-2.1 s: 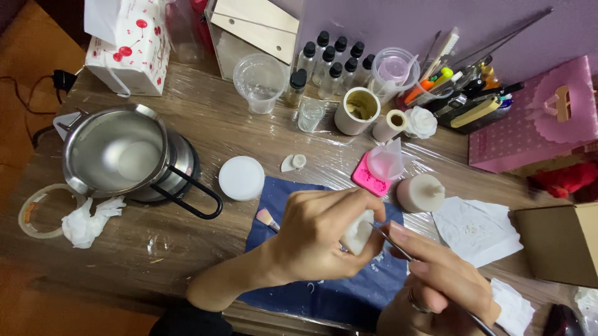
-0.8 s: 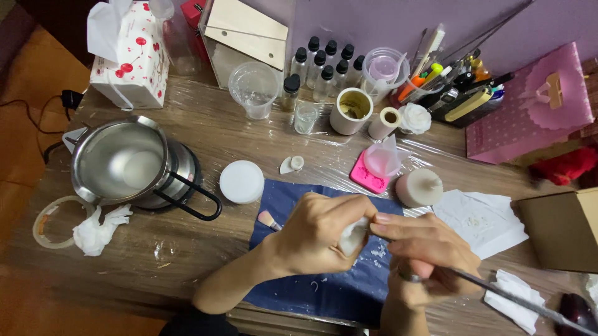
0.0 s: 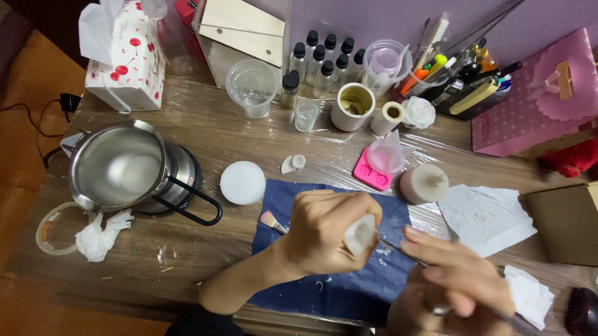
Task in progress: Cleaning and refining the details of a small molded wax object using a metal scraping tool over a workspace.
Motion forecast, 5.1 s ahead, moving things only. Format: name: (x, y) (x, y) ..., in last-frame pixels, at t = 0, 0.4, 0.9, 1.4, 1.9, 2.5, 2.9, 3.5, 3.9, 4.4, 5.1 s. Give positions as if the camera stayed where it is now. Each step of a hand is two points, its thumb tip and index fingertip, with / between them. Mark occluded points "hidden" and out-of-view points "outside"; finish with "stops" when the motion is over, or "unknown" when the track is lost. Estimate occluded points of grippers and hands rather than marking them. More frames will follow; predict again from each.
white molded wax piece with hollow: (360, 234) (354, 228) (355, 223) (356, 227) (351, 233) (347, 231) (348, 234) (340, 225) (331, 237) (345, 245) (351, 238)
metal scraping tool: (458, 289) (429, 280) (427, 275) (422, 276) (419, 280) (435, 278) (463, 265) (477, 234) (498, 260) (515, 271) (425, 277)
left hand: (371, 224)/(369, 226) (373, 214)/(363, 213) (393, 219)/(360, 205) (377, 206)/(357, 209) (371, 210)/(352, 215) (358, 215)/(356, 214) (359, 218)/(358, 215) (360, 211)/(349, 213) (373, 255)/(367, 244) (372, 241)/(360, 240) (374, 219)/(346, 221)
right hand: (467, 310)/(435, 278) (432, 295)/(413, 273) (423, 273)/(413, 258) (415, 289)/(403, 260) (406, 291)/(389, 261) (398, 271)/(383, 247) (408, 261)/(386, 242) (441, 243)/(416, 236) (452, 269)/(427, 254) (498, 290)/(476, 264) (428, 291)/(413, 261)

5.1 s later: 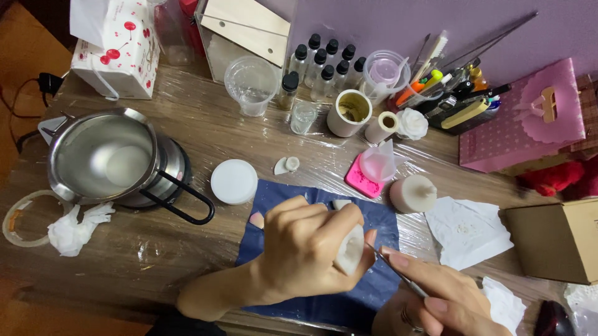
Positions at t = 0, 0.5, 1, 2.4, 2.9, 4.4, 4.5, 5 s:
metal scraping tool: (420, 293) (414, 289) (397, 291) (444, 301) (487, 248) (425, 285) (422, 285) (410, 294)
left hand: (375, 232)/(346, 233) (370, 226)/(345, 230) (364, 221)/(337, 232) (357, 244)/(363, 237) (377, 248)/(358, 241) (369, 245)/(350, 222) (374, 245)/(352, 225) (378, 243)/(352, 237)
right hand: (424, 307)/(409, 276) (416, 295)/(377, 254) (384, 294)/(399, 289) (391, 274)/(373, 240) (442, 277)/(441, 259) (426, 306)/(425, 286) (420, 308)/(425, 287) (412, 326)/(412, 298)

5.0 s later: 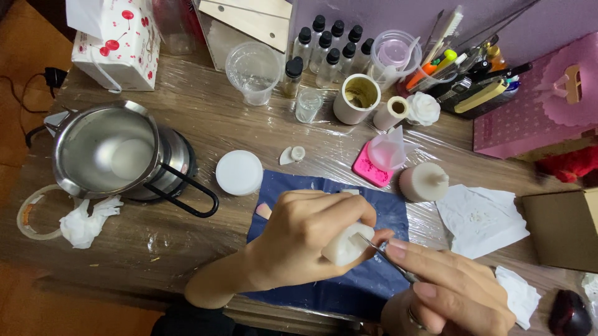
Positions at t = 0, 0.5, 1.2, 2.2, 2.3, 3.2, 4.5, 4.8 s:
white molded wax piece with hollow: (349, 244) (350, 256) (357, 265) (350, 260) (340, 247) (353, 254) (352, 261) (355, 264)
metal scraping tool: (422, 286) (414, 300) (417, 300) (523, 268) (526, 279) (487, 300) (434, 297) (427, 298)
left hand: (389, 234)/(361, 227) (391, 240)/(361, 238) (400, 242)/(362, 243) (402, 261)/(380, 244) (394, 262)/(384, 242) (392, 266)/(381, 249) (396, 259)/(366, 243) (393, 256)/(369, 247)
right hand: (424, 319)/(424, 290) (421, 305)/(406, 277) (416, 300)/(406, 277) (501, 285)/(482, 268) (502, 293)/(489, 273) (503, 330)/(472, 293) (430, 301)/(434, 304) (424, 306)/(422, 298)

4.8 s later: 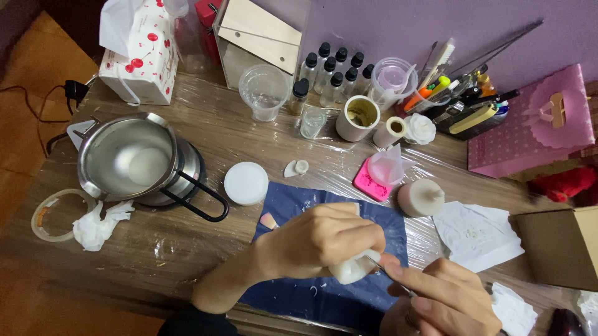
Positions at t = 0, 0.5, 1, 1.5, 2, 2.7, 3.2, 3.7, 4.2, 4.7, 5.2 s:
white molded wax piece with hollow: (354, 267) (355, 261) (352, 258) (337, 243) (339, 266) (356, 257) (351, 245) (347, 236) (349, 235) (349, 235) (354, 230)
metal scraping tool: (420, 301) (444, 302) (484, 264) (510, 297) (496, 306) (454, 308) (405, 294) (399, 290) (401, 288) (404, 290) (419, 293)
left hand: (389, 259)/(367, 251) (381, 240)/(363, 247) (378, 247)/(365, 248) (387, 274)/(389, 260) (387, 270)/(379, 264) (388, 260)/(369, 234) (372, 233)/(357, 231) (373, 229)/(357, 226) (374, 231)/(362, 226) (368, 233)/(361, 230) (374, 239)/(373, 234)
right hand: (417, 309)/(416, 303) (412, 295)/(399, 274) (426, 269)/(405, 259) (478, 300)/(461, 289) (477, 317)/(452, 294) (437, 316)/(428, 290) (397, 313)/(398, 287) (390, 306)/(391, 283) (392, 302)/(394, 280) (388, 298)/(388, 276) (392, 291)/(389, 267)

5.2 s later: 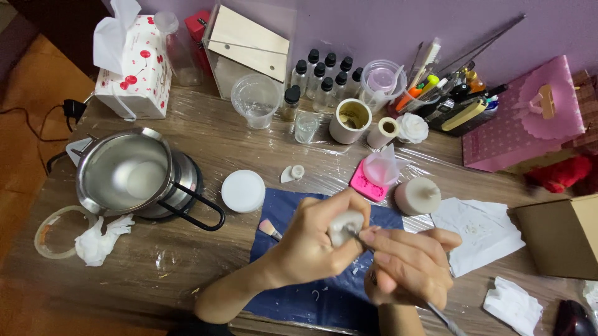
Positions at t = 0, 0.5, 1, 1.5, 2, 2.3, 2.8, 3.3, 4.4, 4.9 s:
white molded wax piece with hollow: (345, 228) (342, 222) (341, 220) (341, 229) (343, 236) (345, 237) (353, 233) (351, 236) (344, 211) (325, 222)
metal scraping tool: (409, 285) (427, 287) (383, 280) (391, 283) (402, 288) (401, 290) (486, 288) (480, 307) (488, 253) (417, 268)
left hand: (365, 236)/(363, 230) (378, 232)/(357, 211) (370, 221)/(353, 205) (368, 228)/(354, 225) (358, 240)/(358, 237) (366, 244)/(363, 240) (377, 273)/(369, 233) (380, 266)/(371, 237) (343, 189)/(366, 208) (328, 192)/(336, 234)
right hand: (383, 284)/(380, 262) (410, 284)/(407, 270) (363, 286)/(370, 262) (377, 290)/(377, 267) (383, 292)/(376, 268) (384, 296)/(380, 271) (462, 298)/(436, 278) (448, 313)/(428, 288) (458, 241)/(443, 217) (400, 256)/(385, 247)

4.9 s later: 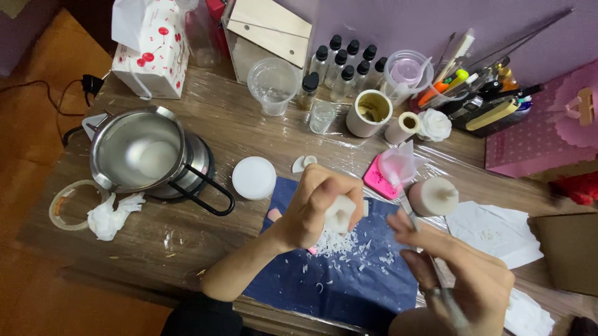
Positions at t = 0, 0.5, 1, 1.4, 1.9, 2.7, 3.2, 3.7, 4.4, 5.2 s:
white molded wax piece with hollow: (338, 214) (324, 196) (302, 192) (316, 215) (314, 225) (316, 238) (313, 248) (322, 238) (298, 220) (299, 241)
metal scraping tool: (432, 269) (416, 226) (337, 275) (342, 282) (344, 286) (344, 299) (344, 300) (348, 298) (332, 294) (332, 299)
left hand: (345, 182)/(348, 226) (314, 173)/(346, 202) (306, 168)/(314, 203) (324, 189)/(345, 227) (325, 200)/(338, 239) (316, 215)/(327, 246) (309, 228)/(326, 252) (320, 215)/(331, 243) (290, 191)/(315, 230) (296, 214)/(316, 251)
right hand: (414, 256)/(399, 245) (421, 259)/(441, 224) (339, 267)/(324, 238) (354, 262)/(328, 243) (352, 261)/(332, 249) (346, 279)/(324, 254) (342, 281)/(321, 257) (350, 285)/(322, 249) (332, 272)/(315, 250) (341, 286)/(317, 259)

